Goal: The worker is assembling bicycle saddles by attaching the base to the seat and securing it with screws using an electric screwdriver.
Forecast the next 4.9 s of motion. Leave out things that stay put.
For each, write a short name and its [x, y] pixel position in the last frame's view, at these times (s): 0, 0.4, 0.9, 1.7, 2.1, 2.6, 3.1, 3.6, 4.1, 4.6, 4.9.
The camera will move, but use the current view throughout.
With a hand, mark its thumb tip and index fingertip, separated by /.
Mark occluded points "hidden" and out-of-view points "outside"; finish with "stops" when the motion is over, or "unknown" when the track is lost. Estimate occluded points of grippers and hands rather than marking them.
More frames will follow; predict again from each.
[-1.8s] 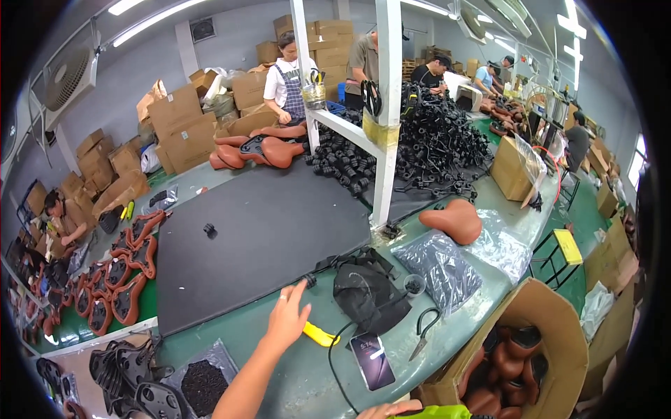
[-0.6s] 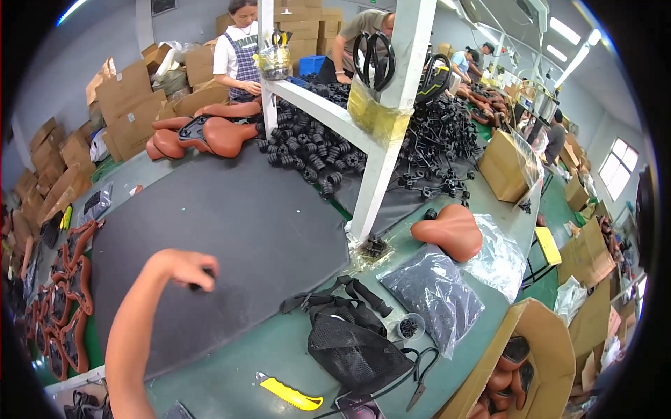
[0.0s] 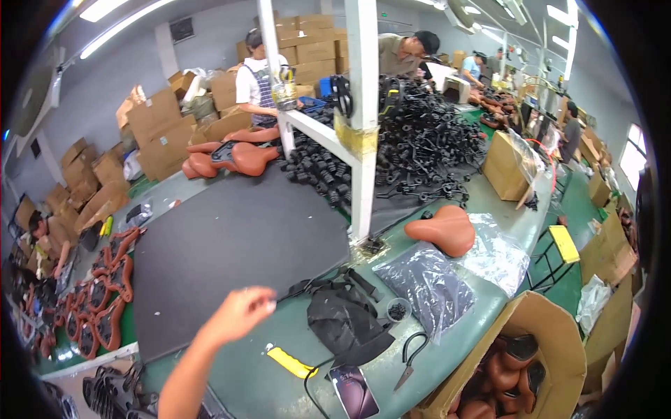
brown bicycle saddle: [109, 323] [109, 323] [109, 323] [83, 318] outside outside outside outside outside stops
left hand: [273, 308]/[272, 296] outside [119, 346]/[113, 338] [89, 339]/[85, 336] outside/[179, 406] outside outside outside outside outside outside
right hand: outside/[437, 416] outside outside outside outside outside outside outside outside outside outside

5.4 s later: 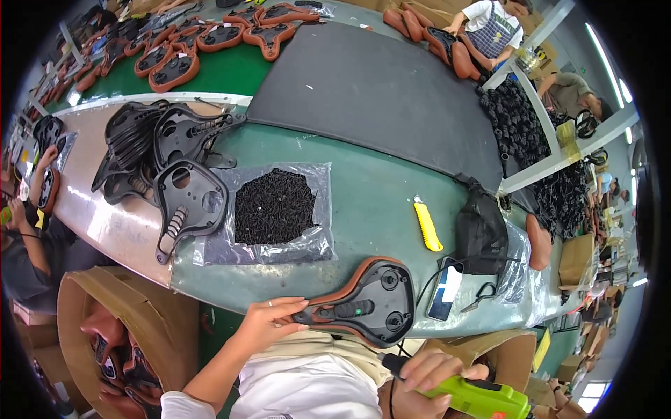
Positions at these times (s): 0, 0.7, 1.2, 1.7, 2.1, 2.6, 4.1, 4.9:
green electric screwdriver: [474, 396] [366, 369] [378, 344] [362, 347] [405, 381] [445, 330] [410, 337] [444, 352]
brown bicycle saddle: [362, 299] [360, 290] [362, 285] [367, 288] [371, 290] [340, 293] [361, 285] [359, 287]
black plastic saddle base: [367, 305] [373, 299] [375, 293] [378, 295] [378, 298] [343, 298] [360, 290] [357, 293]
left hand: [304, 327]/[305, 302] [326, 328]/[330, 303] [327, 327]/[331, 303] [327, 329]/[327, 294] [328, 328]/[323, 296] [280, 243]/[273, 238] [343, 323]/[342, 318] [348, 329]/[345, 324]
right hand: [443, 406]/[475, 368] [317, 354]/[342, 333] [325, 342]/[349, 315] [311, 340]/[328, 312] [339, 391]/[347, 359] [396, 315]/[432, 297] [381, 322]/[378, 314] [390, 343]/[428, 327]

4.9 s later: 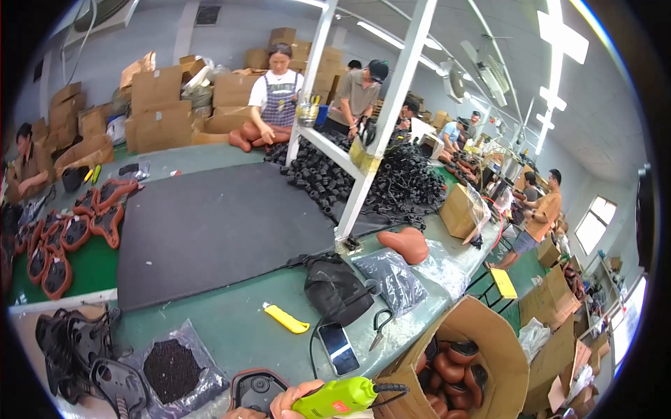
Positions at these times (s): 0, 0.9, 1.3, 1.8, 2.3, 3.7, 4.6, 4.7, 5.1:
green electric screwdriver: [331, 399] [358, 391] [333, 402] [346, 401] [324, 388] [322, 369] [294, 365] [293, 364] [279, 365]
left hand: outside/[264, 418] [177, 374]/[173, 374] [184, 368]/[179, 369] [176, 368]/[176, 369] [273, 412]/[266, 409] [203, 370]/[200, 376] [220, 383]/[211, 377] [195, 375]/[189, 374] [191, 374]/[187, 374]
right hand: [283, 415]/[298, 392] [309, 399]/[329, 379] [291, 410]/[298, 394] [296, 410]/[305, 389] [277, 405]/[291, 379] [275, 378]/[289, 355] [252, 378]/[270, 356] [250, 375]/[268, 354] [242, 377]/[252, 356]

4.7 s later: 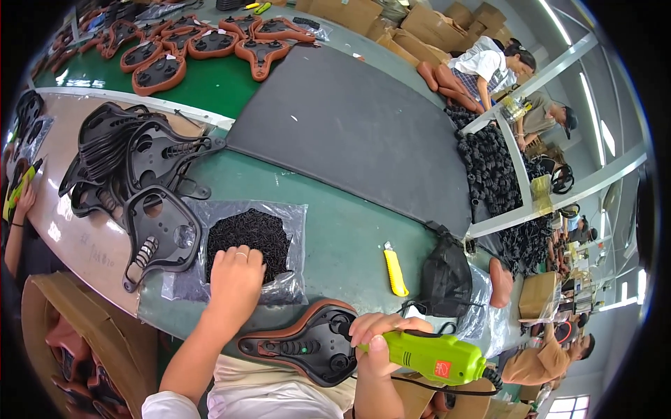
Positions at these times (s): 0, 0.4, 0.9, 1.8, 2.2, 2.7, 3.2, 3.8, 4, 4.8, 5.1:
green electric screwdriver: [430, 354] [409, 344] [397, 347] [438, 406] [409, 418] outside outside hidden hidden hidden hidden
brown bicycle saddle: [311, 339] [311, 339] [311, 339] [311, 339] [312, 340] [310, 340] [312, 347] outside hidden hidden hidden
black plastic saddle base: [315, 345] [315, 345] [315, 345] [315, 345] [316, 345] [314, 345] [316, 352] outside hidden hidden hidden
black pouch with straps: [447, 277] [447, 277] [447, 277] [447, 277] [447, 277] [447, 277] [447, 277] [447, 277] [447, 277] [425, 277] [418, 276]
left hand: [267, 273]/[261, 270] [260, 267]/[256, 265] [251, 253]/[246, 255] [318, 388]/[314, 373] [316, 382]/[324, 346] [317, 377]/[324, 347] [315, 379]/[324, 346] [350, 384]/[365, 366] [366, 320]/[369, 308] [437, 264]/[450, 266] [428, 266]/[437, 268]
right hand: [370, 337]/[404, 325] [347, 326]/[383, 314] [335, 326]/[370, 315] [391, 407]/[417, 383] [354, 408]/[387, 392] [319, 408]/[342, 399] [331, 416]/[355, 404] outside outside outside [412, 416]/outside

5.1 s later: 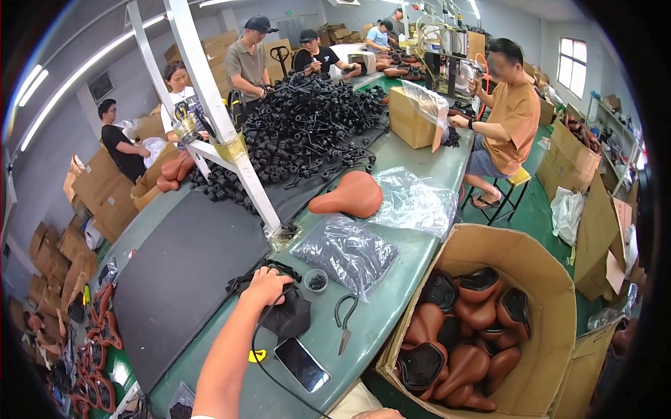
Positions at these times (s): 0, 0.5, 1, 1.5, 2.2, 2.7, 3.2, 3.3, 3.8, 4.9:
green electric screwdriver: hidden [412, 414] [413, 417] [414, 412] [304, 406] outside [264, 417] [262, 416] [260, 418] outside
black pouch with straps: [286, 310] [285, 319] [330, 321] [332, 308] [321, 301] stops
left hand: [277, 299]/[290, 284] [273, 306]/[274, 299] [307, 315]/[308, 304] [318, 308]/[304, 290] outside outside outside outside outside outside
right hand: outside outside outside/[375, 406] outside/[371, 407] outside/[275, 405] outside outside/[238, 416] outside/[237, 416] outside outside

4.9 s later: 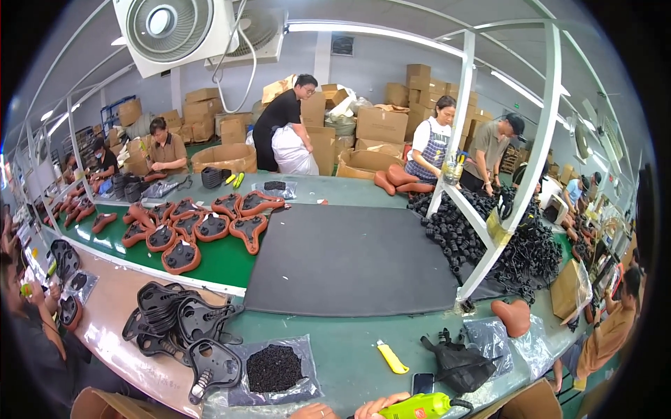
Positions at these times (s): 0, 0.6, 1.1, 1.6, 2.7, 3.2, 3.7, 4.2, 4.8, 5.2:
green electric screwdriver: [414, 406] hidden hidden outside outside outside outside outside outside outside
brown bicycle saddle: [250, 229] [244, 231] [252, 234] [348, 413] [356, 415] [367, 412] [356, 408] stops
black plastic saddle base: [214, 367] [214, 367] [214, 367] [214, 367] [366, 418] [375, 417] [372, 413] stops
left hand: outside [256, 258]/[247, 246] [251, 258]/[238, 258] outside outside/[344, 412] outside outside stops
right hand: [365, 418]/[383, 398] [392, 403]/[404, 394] [400, 409]/[412, 401] outside outside outside outside outside outside outside

